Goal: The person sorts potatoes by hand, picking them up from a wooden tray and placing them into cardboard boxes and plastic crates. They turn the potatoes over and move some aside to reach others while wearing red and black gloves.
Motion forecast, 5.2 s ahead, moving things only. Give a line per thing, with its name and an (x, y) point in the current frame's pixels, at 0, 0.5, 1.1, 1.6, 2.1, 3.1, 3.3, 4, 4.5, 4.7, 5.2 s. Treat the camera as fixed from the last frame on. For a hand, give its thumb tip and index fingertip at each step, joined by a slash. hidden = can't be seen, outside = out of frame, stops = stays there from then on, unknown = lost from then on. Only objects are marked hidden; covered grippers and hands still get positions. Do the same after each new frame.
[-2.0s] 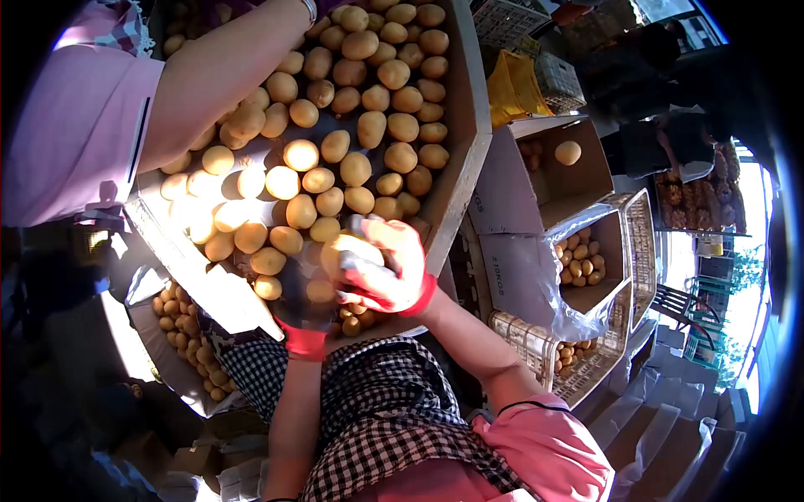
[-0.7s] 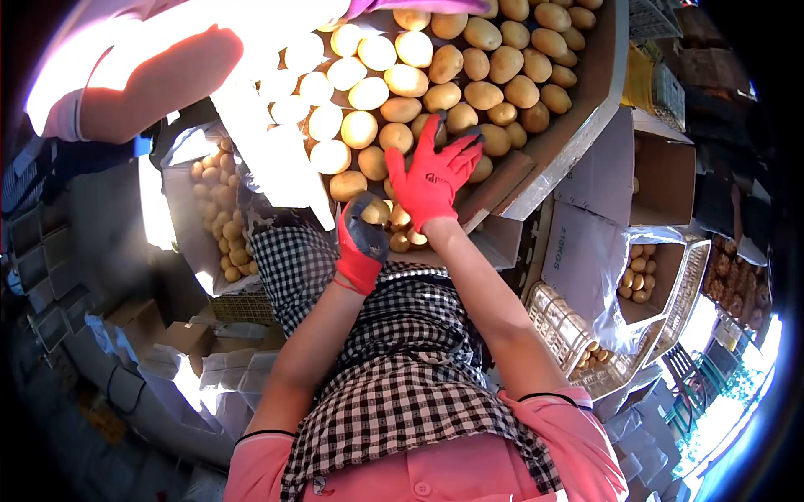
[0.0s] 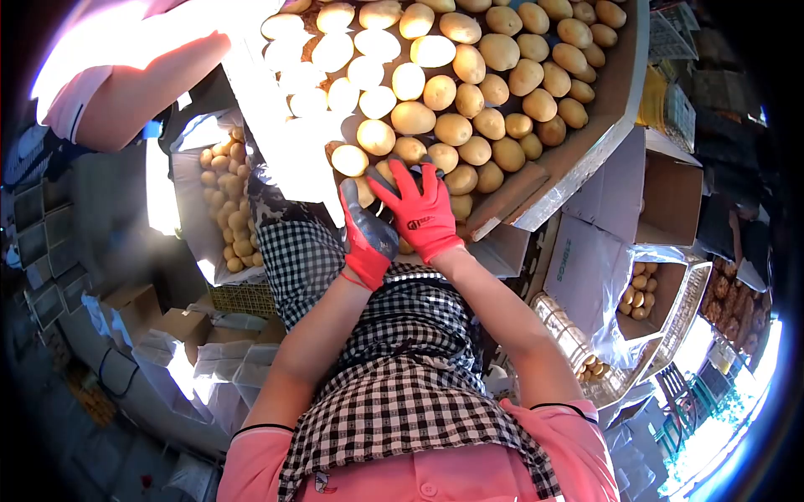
yellow potato: (412, 179) (679, 194) hidden hidden hidden hidden hidden hidden hidden hidden hidden
yellow potato: (412, 118) (412, 118) (429, 106) (674, 193) hidden hidden hidden hidden hidden hidden hidden
yellow potato: hidden hidden hidden hidden hidden hidden hidden hidden (341, 66) (596, 170) hidden
left hand: (344, 180)/(369, 167) (354, 184)/(391, 175) (351, 180)/(384, 171) (369, 172)/(398, 159) (416, 207)/(412, 171) (362, 182)/(376, 171) (371, 188)/(384, 178) (344, 178)/(392, 162) (350, 169)/(386, 151) (356, 171)/(394, 152) (353, 172)/(389, 165)
right hand: (397, 191)/(382, 161) (545, 160)/(584, 142) (413, 138)/(432, 98) (606, 151)/(641, 139) (497, 169)/(522, 136) (417, 167)/(468, 137) (405, 148)/(456, 115) (378, 102)/(417, 62) (330, 85)/(339, 51) (566, 165)/(620, 158) (428, 136)/(439, 97)

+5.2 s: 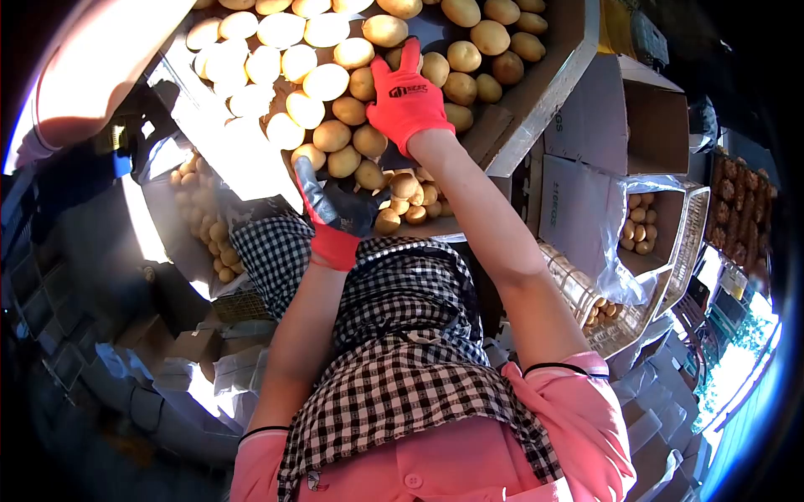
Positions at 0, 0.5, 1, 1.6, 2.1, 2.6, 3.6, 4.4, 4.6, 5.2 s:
left hand: (303, 156)/(343, 140) (327, 175)/(330, 162) (304, 137)/(327, 140) (271, 136)/(301, 139) (307, 139)/(326, 128) (305, 142)/(320, 132) (321, 143)/(365, 124) (309, 155)/(343, 132) (312, 153)/(335, 133) (344, 161)/(363, 139)
right hand: (375, 101)/(378, 58) (357, 116)/(396, 72) (367, 233)/(363, 211) (459, 204)/(461, 194) (438, 242)/(441, 225) (371, 180)/(378, 174) (498, 115)/(523, 81) (356, 119)/(353, 84) (339, 115)/(351, 78) (396, 125)/(416, 80)

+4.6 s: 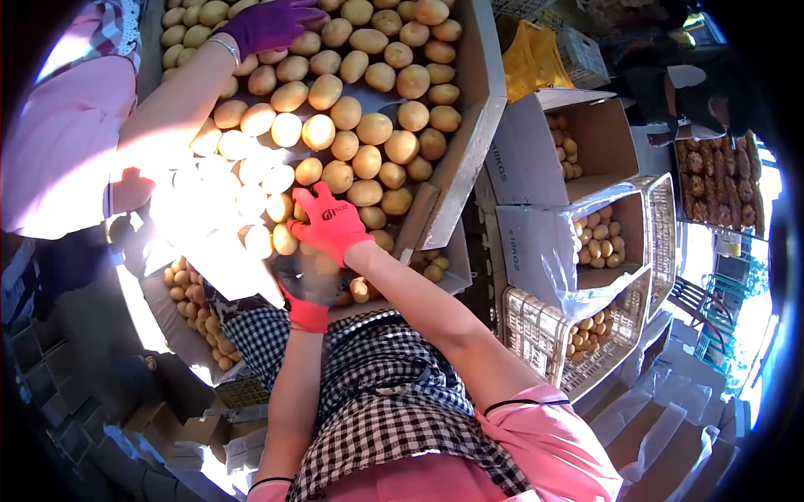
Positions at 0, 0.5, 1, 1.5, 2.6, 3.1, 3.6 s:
left hand: (281, 253)/(299, 232) (303, 259)/(317, 237) (268, 253)/(301, 222) (294, 262)/(301, 240) (268, 251)/(299, 222) (283, 262)/(301, 245) (265, 249)/(300, 233)
right hand: (291, 223)/(297, 189) (336, 225)/(344, 184) (261, 200)/(256, 158) (305, 225)/(323, 184) (303, 229)/(318, 189) (319, 249)/(329, 208) (288, 212)/(302, 165)

